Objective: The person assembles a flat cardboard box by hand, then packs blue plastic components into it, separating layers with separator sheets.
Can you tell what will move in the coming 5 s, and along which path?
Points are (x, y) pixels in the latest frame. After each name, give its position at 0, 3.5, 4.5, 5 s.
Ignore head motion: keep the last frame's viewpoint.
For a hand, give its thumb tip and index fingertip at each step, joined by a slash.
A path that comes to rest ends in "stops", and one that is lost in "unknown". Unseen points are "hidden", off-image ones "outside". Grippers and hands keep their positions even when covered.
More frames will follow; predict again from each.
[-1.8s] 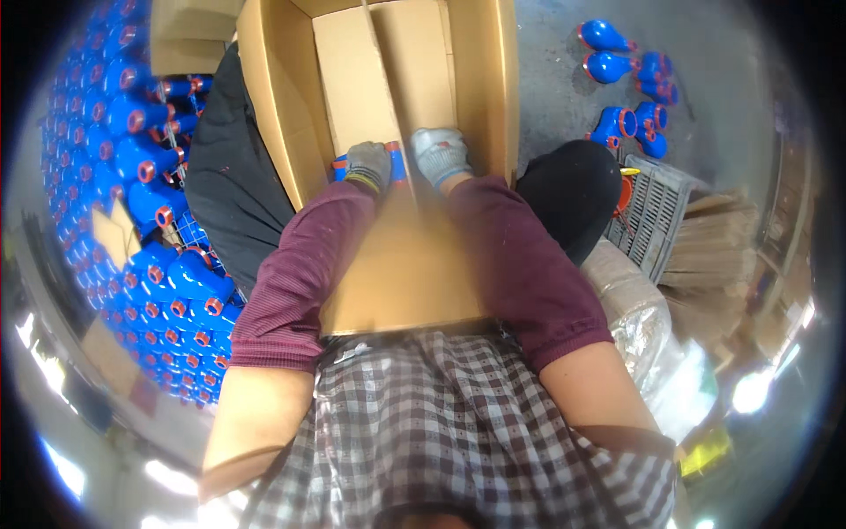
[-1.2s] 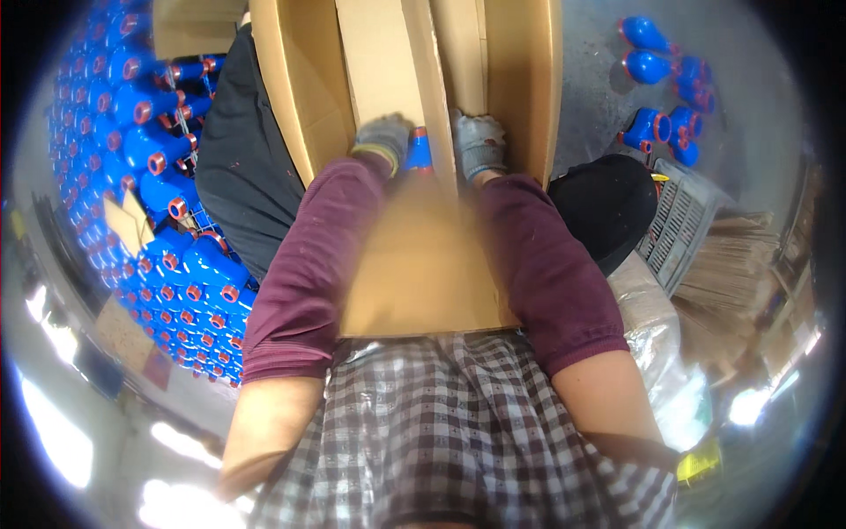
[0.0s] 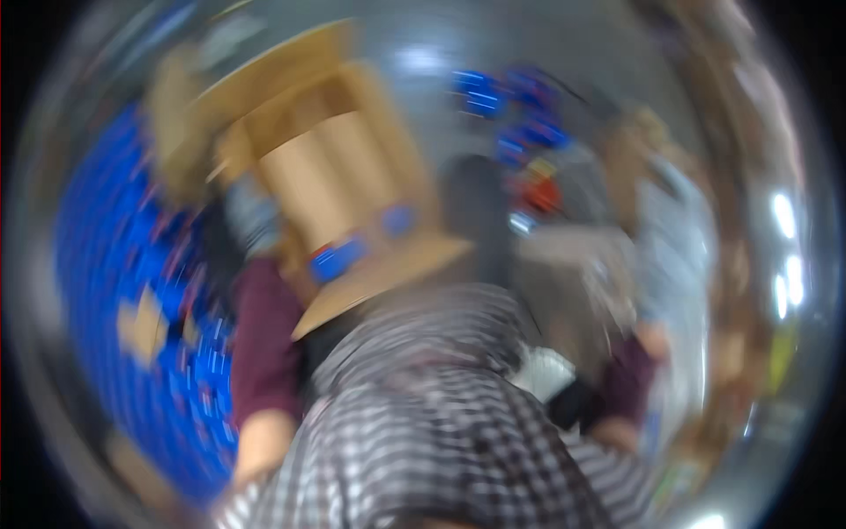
bunch of small cardboard separators: hidden (619, 304) (607, 309) (612, 337)
clear plastic sack: (654, 284) (626, 323) (633, 292) (633, 292)
left hand: (269, 182)/(269, 178) (613, 244)/(620, 226) (600, 351)/(601, 337) (605, 317)/(603, 274)
right hand: (482, 208)/(479, 182) (629, 343)/(626, 342) (595, 343)/(612, 330) (612, 352)/(612, 352)

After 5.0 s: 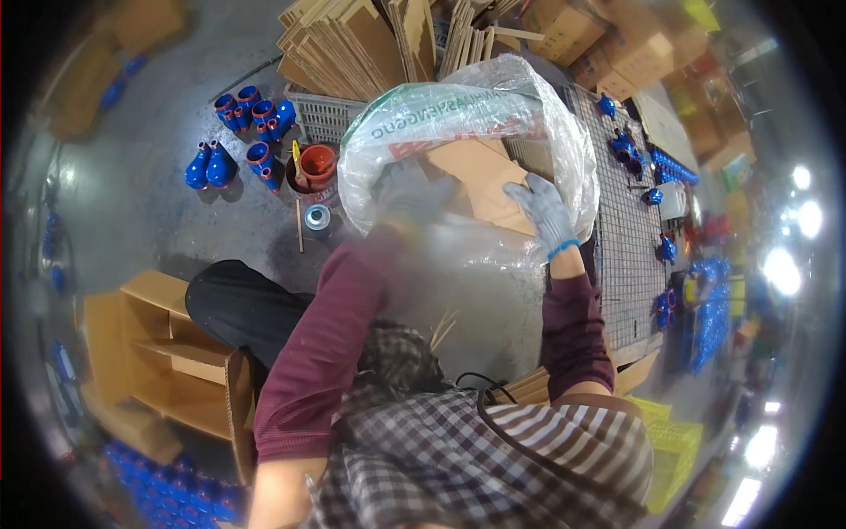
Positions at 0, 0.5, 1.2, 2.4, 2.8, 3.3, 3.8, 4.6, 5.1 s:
blue pipe fitting with red ends: (221, 165) (221, 165) (221, 165) (221, 165) (221, 165) (229, 158) (205, 196) (154, 358) (150, 355)
bunch of small cardboard separators: (486, 183) (377, 205) (166, 451) (186, 448) (187, 451) (175, 440) (172, 435) (167, 425) (163, 440)
large cardboard divider sheet: (182, 352) (182, 352) (213, 334) (177, 349) stops
left hand: (449, 183)/(402, 153) (419, 231)/(376, 182) (157, 466)/(149, 434) (183, 449)/(181, 433) (183, 452)/(184, 436) (185, 441)/(184, 427) (161, 435)/(162, 427) (145, 406)/(150, 382) (147, 427)/(147, 400)
right hand: (505, 195)/(512, 187) (416, 296)/(421, 238) (209, 318)/(210, 305) (245, 378)/(237, 379) (207, 383)/(206, 389) (222, 176)/(241, 146) (206, 205)/(214, 191) (157, 329)/(139, 350) (165, 370)/(152, 359)

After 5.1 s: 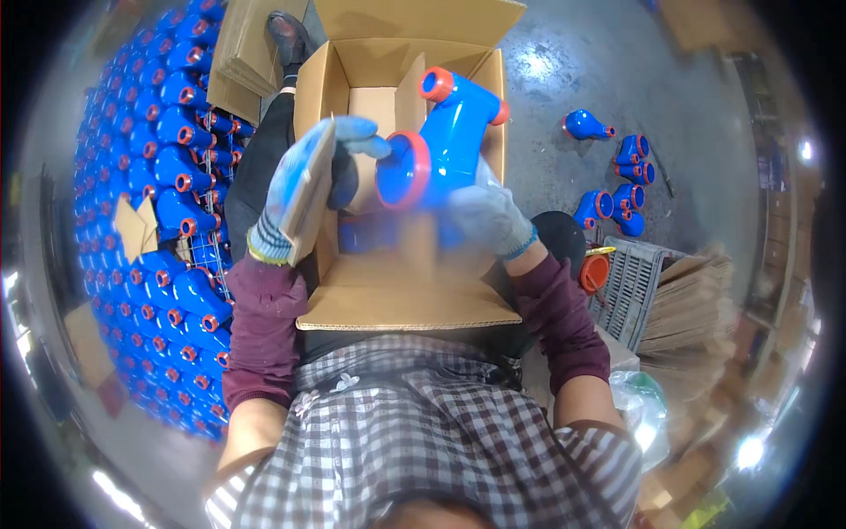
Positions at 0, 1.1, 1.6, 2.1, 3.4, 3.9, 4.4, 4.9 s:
blue pipe fitting with red ends: (446, 143) (367, 168) (355, 195) (370, 193) stops
blue pipe fitting with red ends: (584, 126) (584, 126) (584, 126) (584, 126) (553, 151) (470, 215) (458, 255) (528, 273)
bunch of small cardboard separators: (309, 192) (301, 263) (298, 264) (259, 266) (184, 268) (148, 312) (165, 335) (165, 335)
left hand: (330, 157)/(377, 146) (252, 236)/(255, 227) (254, 228)/(256, 220) (232, 228)/(231, 225) (147, 263)/(145, 256) (121, 315)/(116, 316) (338, 143)/(409, 166) (539, 223)/(539, 226)
right hand: (448, 201)/(431, 136) (373, 183)/(382, 168) (360, 204)/(367, 186) (538, 85)/(534, 85) (541, 204)/(553, 135) (502, 215)/(500, 224) (492, 266)/(521, 265) (524, 276)/(578, 251)

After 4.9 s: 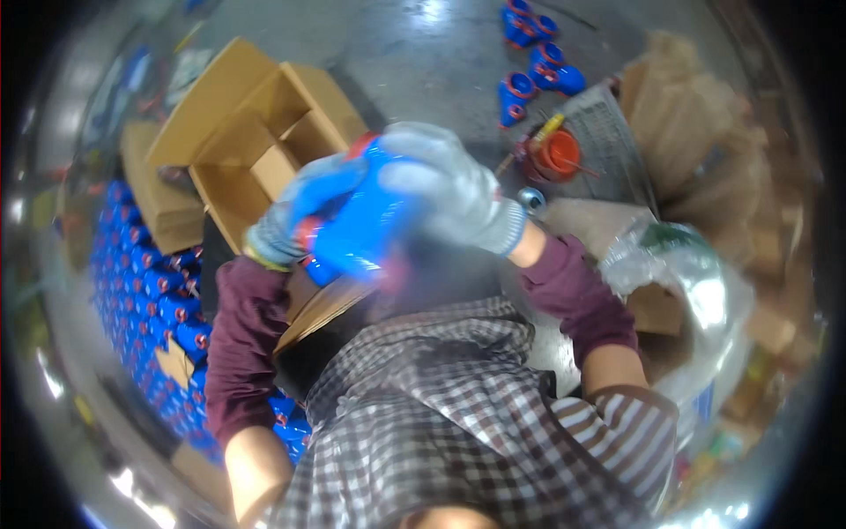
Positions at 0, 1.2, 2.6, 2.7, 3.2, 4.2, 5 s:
blue pipe fitting with red ends: (364, 214) (389, 133) (355, 161) (320, 167) (325, 168) (318, 164) (306, 154)
silver spray paint can: (530, 201) (530, 201) (555, 197) (577, 143) (582, 159) (510, 30) (585, 124)
left hand: (359, 165)/(383, 163) (350, 130)/(359, 114) (331, 150)/(342, 131) (311, 158)/(322, 142) (301, 165)/(316, 145) (280, 170)/(292, 156) (264, 169)/(270, 154)
right hand: (408, 212)/(398, 159) (433, 191)/(443, 161) (621, 145)/(586, 124) (601, 134)/(563, 98) (620, 150)/(568, 125) (476, 51)/outside (635, 81)/(613, 43)

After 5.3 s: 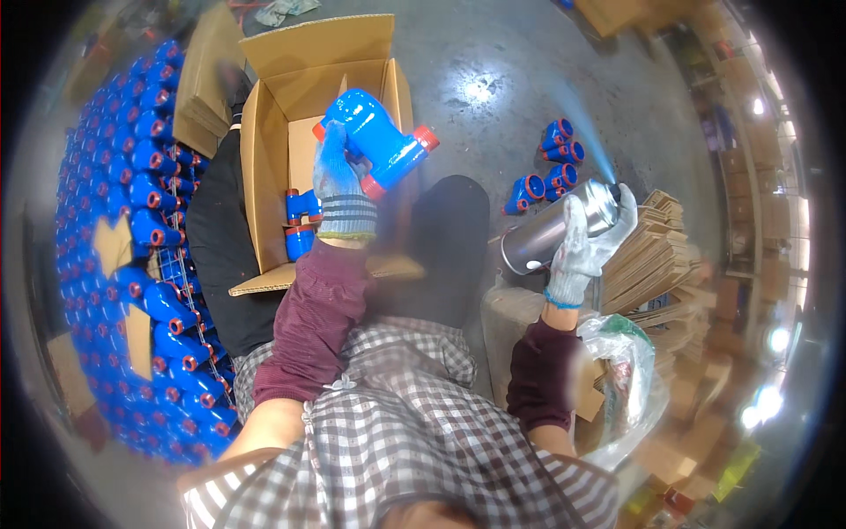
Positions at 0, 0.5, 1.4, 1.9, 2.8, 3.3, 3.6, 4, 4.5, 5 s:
blue pipe fitting with red ends: (374, 138) (374, 135) (371, 136) (388, 136) (364, 150) (354, 149) (366, 152) (361, 149) (379, 171) (392, 144)
silver spray paint can: (558, 230) (490, 235) (506, 250) (583, 240) (488, 298) stops
red paint-coated stick: hidden hidden hidden hidden (549, 274) (536, 251) (546, 264) (537, 263) (537, 272) (559, 226)
left hand: (335, 124)/(342, 117) (331, 119)/(339, 114) (329, 125)/(339, 118) (341, 135)/(353, 118) (346, 130)/(358, 139) (328, 131)/(344, 137) (342, 132)/(356, 143) (336, 129)/(350, 137) (352, 149)/(367, 142) (355, 122)/(367, 114)
right hand: (579, 200)/(627, 190) (459, 257)/(492, 212) (463, 271)/(508, 228) (548, 232)/(599, 220) (536, 254)/(543, 265) (553, 256)/(546, 260) (553, 273)/(551, 273) (518, 286)/(525, 278) (533, 275)/(536, 269) (618, 277)/(606, 258)

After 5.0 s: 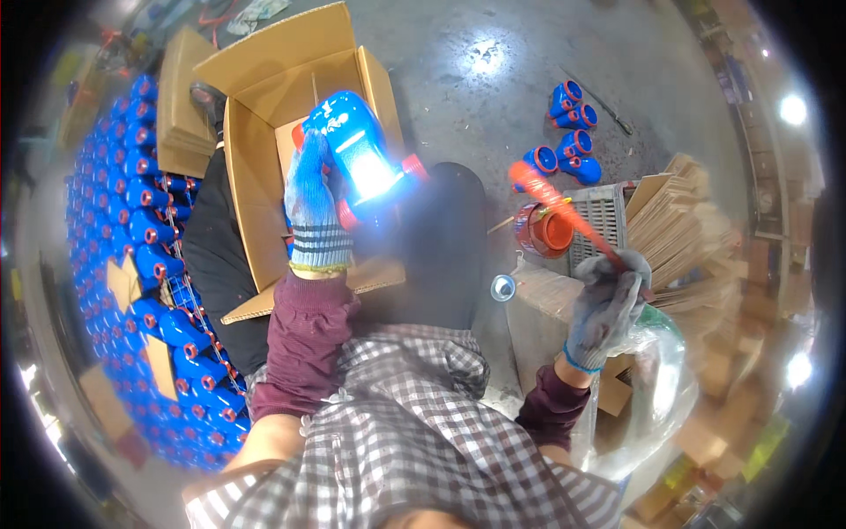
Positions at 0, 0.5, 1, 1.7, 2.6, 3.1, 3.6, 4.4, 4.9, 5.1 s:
blue pipe fitting with red ends: (360, 149) (372, 163) (368, 161) (361, 158) (351, 156) (346, 156) (350, 157) (342, 154) (313, 160) (328, 161)
red paint-coated stick: (568, 216) (523, 233) (521, 246) (532, 222) (500, 224) (481, 220) (473, 206) (593, 210) (579, 233) hidden
left hand: (313, 135)/(327, 122) (332, 140)/(344, 127) (329, 137)/(343, 127) (323, 140)/(336, 124) (309, 137)/(321, 123) (293, 139)/(311, 131) (301, 140)/(325, 128) (326, 155)/(343, 146) (296, 159)/(309, 152) (281, 152)/(300, 137)
right hand: (638, 276)/(625, 253) (596, 266)/(580, 244) (584, 270)/(572, 252) (595, 261)/(593, 235) (554, 261)/(559, 237) (548, 274)/(546, 244) (560, 262)/(543, 235) (621, 263)/(616, 240) (599, 256)/(584, 250) (586, 250)/(578, 251)

